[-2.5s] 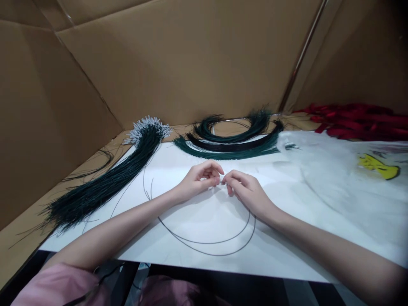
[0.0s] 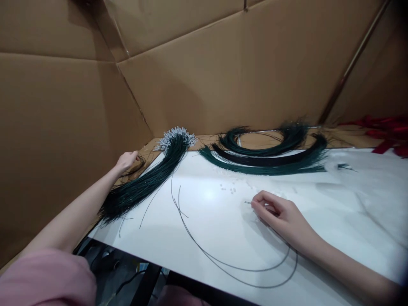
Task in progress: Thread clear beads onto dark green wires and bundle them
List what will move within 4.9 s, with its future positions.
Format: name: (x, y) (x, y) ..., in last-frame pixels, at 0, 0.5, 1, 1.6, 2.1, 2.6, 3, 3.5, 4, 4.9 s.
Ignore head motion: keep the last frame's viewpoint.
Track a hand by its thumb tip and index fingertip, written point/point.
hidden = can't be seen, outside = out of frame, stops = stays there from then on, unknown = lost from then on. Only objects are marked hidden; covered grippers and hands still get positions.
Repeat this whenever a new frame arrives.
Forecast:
small bunch of loose dark wires: (137, 168) (140, 164) (146, 147) (157, 122) (203, 181) (198, 183) stops
large bundle of beaded green wires: (155, 177) (155, 177) (155, 177) (155, 177) (155, 177) (152, 180) (155, 185) (164, 186) (169, 179) (165, 186)
left hand: (144, 156)/(140, 157) (147, 167)/(139, 168) unknown

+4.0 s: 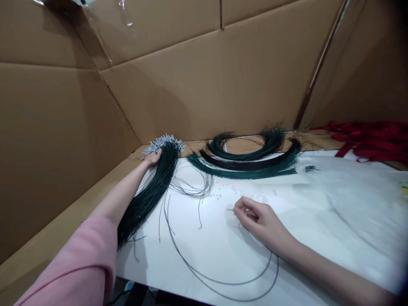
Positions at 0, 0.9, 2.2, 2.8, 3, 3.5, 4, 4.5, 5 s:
large bundle of beaded green wires: (157, 187) (150, 197) stops
left hand: (165, 158)/(162, 157) (227, 164)/(221, 171) (223, 170)/(231, 171) (228, 180)/(225, 176) (228, 186)/(225, 178) (229, 186)/(227, 181) (227, 185)/(226, 182) (226, 183)/(227, 181) (228, 187)/(229, 185)

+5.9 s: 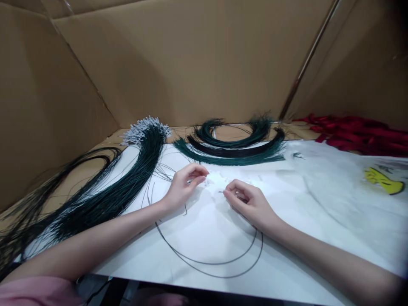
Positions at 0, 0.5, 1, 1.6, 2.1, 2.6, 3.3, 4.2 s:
left hand: (206, 177)/(207, 175) (221, 195)/(217, 187) (224, 200)/(221, 190) (224, 204)/(221, 189) (225, 204)/(221, 187) (227, 206)/(223, 188) (227, 206)/(223, 188) (221, 196)/(221, 187)
right hand: (224, 192)/(228, 199) (229, 192)/(230, 198) (230, 200)/(233, 205) (230, 201)/(234, 207) (230, 203)/(234, 208) (229, 204)/(233, 208) (229, 203)/(232, 209) (230, 201)/(233, 205)

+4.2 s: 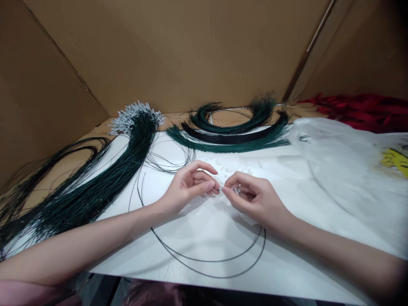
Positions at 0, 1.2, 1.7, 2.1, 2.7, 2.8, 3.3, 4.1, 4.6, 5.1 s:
left hand: (215, 185)/(214, 175) (220, 193)/(221, 181) (202, 165)/(205, 163) (202, 171)/(201, 172) (219, 189)/(214, 185) (220, 191)/(213, 184) (220, 197)/(214, 183) stops

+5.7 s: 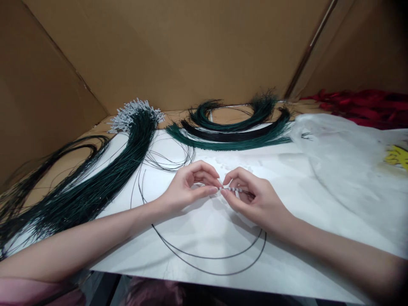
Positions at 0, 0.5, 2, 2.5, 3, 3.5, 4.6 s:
pair of dark green wires with beads: (212, 267) (212, 265) (213, 269) (212, 275) (211, 280) (210, 281) (167, 262)
left hand: (221, 192)/(216, 179) (221, 189)/(218, 180) (219, 190)/(220, 180) (219, 179)/(218, 188) (222, 181)/(213, 198) (222, 183)/(216, 204) (199, 167)/(231, 176)
right hand: (224, 192)/(226, 188) (225, 191)/(227, 188) (225, 190)/(226, 195) (222, 187)/(223, 192) (221, 191)/(221, 192) (220, 194)/(222, 183) (222, 149)/(225, 166)

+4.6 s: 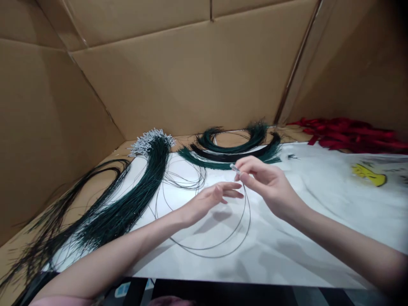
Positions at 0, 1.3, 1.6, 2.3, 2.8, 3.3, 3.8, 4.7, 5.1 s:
pair of dark green wires with beads: (209, 252) (163, 178) hidden hidden hidden hidden hidden hidden hidden
small bunch of loose dark wires: (186, 183) (186, 183) (186, 183) (186, 183) (185, 186) (174, 161) (169, 164) (170, 157) (166, 145)
left hand: (224, 185)/(243, 191) (101, 209)/(96, 217) (107, 195)/(97, 205) (165, 187)/(162, 191) (162, 187)/(159, 193) (175, 169)/(174, 144) (171, 172)/(178, 169) (163, 162)/(172, 158) (155, 153)/(165, 151)
right hand: (237, 173)/(239, 184) (155, 126)/(158, 125) (151, 133)/(154, 130) (204, 188)/(195, 183) (198, 186)/(199, 184) (182, 164)/(178, 165) (164, 172)/(169, 175) (175, 163)/(178, 167) (171, 149)/(175, 152)

